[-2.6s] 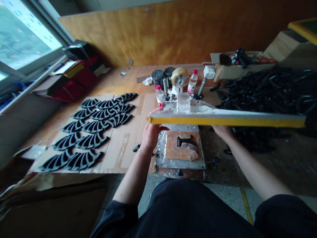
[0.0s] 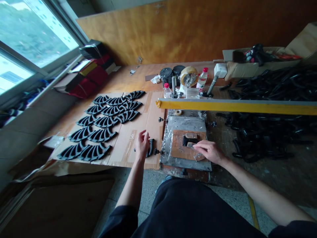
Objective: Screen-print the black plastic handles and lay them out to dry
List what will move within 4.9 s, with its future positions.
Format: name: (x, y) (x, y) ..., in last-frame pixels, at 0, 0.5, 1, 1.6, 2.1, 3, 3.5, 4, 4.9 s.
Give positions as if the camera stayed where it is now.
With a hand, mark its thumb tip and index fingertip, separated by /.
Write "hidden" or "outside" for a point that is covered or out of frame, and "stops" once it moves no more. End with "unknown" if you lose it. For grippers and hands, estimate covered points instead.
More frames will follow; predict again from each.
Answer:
aluminium screen-printing frame: (225, 104) (199, 143) (195, 141) (195, 141) (219, 115) (228, 106) (228, 106) (202, 143) (196, 142)
ink-covered squeegee: (193, 93) (193, 93) (189, 143) (192, 139) (194, 96) (194, 96) (194, 96) (194, 96) (186, 143)
black plastic handle: (136, 149) (142, 150) stops
black plastic handle: (189, 141) hidden hidden hidden (191, 142) (136, 158) (137, 157) (138, 154) (138, 154)
left hand: (148, 133)/(147, 131) (173, 142)/(172, 138) (173, 146)/(171, 141) (173, 145)/(172, 140) (162, 112)/(171, 111) (140, 155)/(143, 163) (156, 122)/(158, 125) (170, 138)/(173, 135) (173, 146)/(171, 141)
right hand: (196, 148)/(193, 148) (220, 114)/(221, 108) (196, 144)/(191, 146) (192, 143)/(186, 140) (213, 123)/(215, 124) (237, 144)/(231, 140) (197, 142)/(188, 138) unknown

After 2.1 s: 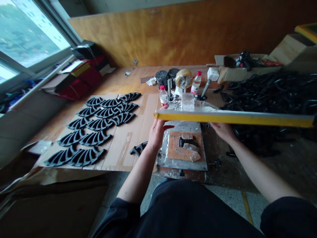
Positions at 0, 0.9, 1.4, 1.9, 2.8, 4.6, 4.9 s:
aluminium screen-printing frame: (213, 116) (220, 107) (220, 107) (198, 143) (192, 142) (219, 104) (219, 104)
ink-covered squeegee: (188, 102) (188, 102) (188, 102) (188, 102) (183, 144) (187, 93) (187, 93)
black plastic handle: (187, 142) (132, 161) (133, 159) (135, 156) stops
black plastic handle: hidden hidden (190, 144) hidden hidden (132, 159) (137, 165)
black plastic handle: hidden hidden hidden hidden hidden (214, 138) (184, 142)
left hand: (159, 113)/(168, 112) (136, 157)/(139, 165) (152, 123)/(154, 127) (167, 139)/(169, 136) (170, 147)/(168, 142) (136, 154)/(139, 166) (145, 137)/(146, 143)
right hand: (208, 123)/(209, 124) (230, 144)/(224, 140) (193, 143)/(184, 139) unknown

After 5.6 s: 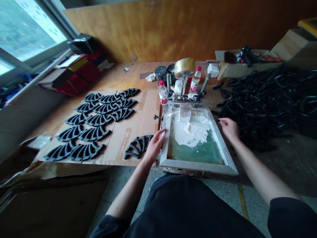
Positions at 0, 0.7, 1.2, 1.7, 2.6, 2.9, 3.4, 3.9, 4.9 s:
aluminium screen-printing frame: (194, 138) (189, 137) (191, 138) (216, 101) (173, 100) stops
ink-covered squeegee: (185, 114) (189, 139) (185, 124) (190, 93) stops
bunch of black plastic handles: (146, 142) (146, 142) (146, 142) (146, 142) (140, 141) (135, 134) (124, 126) stops
black plastic handle: (137, 145) (137, 145) (137, 145) (137, 145) (127, 144) (121, 132) hidden hidden hidden
black plastic handle: (133, 149) (133, 149) (133, 149) (133, 149) (132, 149) (128, 136) hidden hidden hidden
black plastic handle: (130, 155) (130, 155) (130, 155) (130, 155) (124, 154) (119, 137) hidden hidden hidden
left hand: (164, 134)/(166, 130) (168, 141)/(166, 137) (168, 140)/(166, 135) (158, 102)/(167, 102) (148, 149)/(143, 144) (142, 144)/(139, 138) (124, 135)/(122, 129) unknown

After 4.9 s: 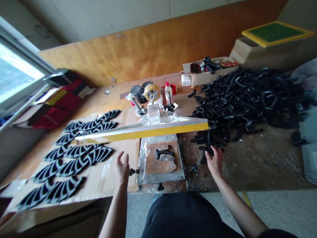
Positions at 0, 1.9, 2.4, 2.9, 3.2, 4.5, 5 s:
aluminium screen-printing frame: (149, 129) (156, 126) (162, 153) (163, 153) (162, 154) (151, 126) (151, 126)
ink-covered squeegee: (154, 113) (154, 113) (154, 113) (155, 162) (155, 160) (154, 109) (154, 109)
black plastic handle: (205, 151) (155, 155) hidden hidden hidden hidden (105, 178)
left hand: (126, 154)/(124, 152) (102, 132)/(123, 129) (143, 163)/(142, 155) stops
right hand: (206, 150)/(209, 146) (165, 156)/(158, 154) (164, 133)/(163, 122) (163, 161)/(161, 164) (160, 159)/(155, 159) (195, 142)/(189, 140) (168, 147)/(166, 144)

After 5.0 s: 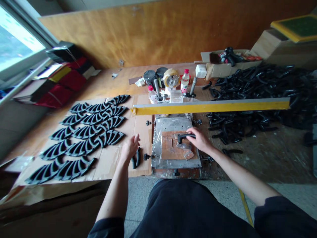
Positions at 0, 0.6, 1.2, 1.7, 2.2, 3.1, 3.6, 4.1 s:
aluminium screen-printing frame: (204, 106) (189, 140) (184, 140) (185, 140) (201, 116) (197, 109) (207, 105) (188, 141)
ink-covered squeegee: (176, 97) (176, 97) (176, 146) (177, 139) (176, 99) stops
black plastic handle: (185, 137) hidden hidden hidden (177, 142) (124, 162) stops
black plastic handle: hidden hidden hidden hidden hidden (220, 137) (176, 142) hidden
left hand: (140, 135)/(141, 140) (156, 139)/(160, 136) (163, 147)/(161, 142) (163, 147)/(160, 141) (143, 115)/(156, 113) (130, 162)/(131, 168) (140, 113)/(148, 116) (158, 141)/(159, 136)
right hand: (189, 136)/(186, 132) (201, 126)/(203, 124) (184, 146)/(179, 148) (180, 142)/(174, 139) (198, 122)/(199, 124) (224, 132)/(218, 132) (177, 144)/(174, 141) (207, 124)/(203, 120)

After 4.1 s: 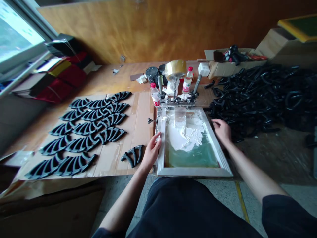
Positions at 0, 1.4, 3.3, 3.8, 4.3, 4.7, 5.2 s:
aluminium screen-printing frame: (189, 140) (192, 139) (209, 112) (186, 138) (186, 139) (187, 140) (216, 102)
ink-covered squeegee: (180, 118) (180, 118) (180, 118) (178, 123) (179, 141) (177, 128) (177, 93)
left hand: (161, 139)/(161, 134) (159, 135)/(161, 132) (148, 113)/(162, 112) (164, 145)/(161, 139) (164, 145)/(163, 142) (164, 144)/(161, 138) (147, 111)/(157, 108)
right hand: (210, 123)/(206, 119) (196, 105)/(195, 97) (179, 152)/(175, 148) (179, 125)/(180, 120) (185, 142)/(182, 144) (178, 133)/(174, 126) (194, 129)/(196, 129)

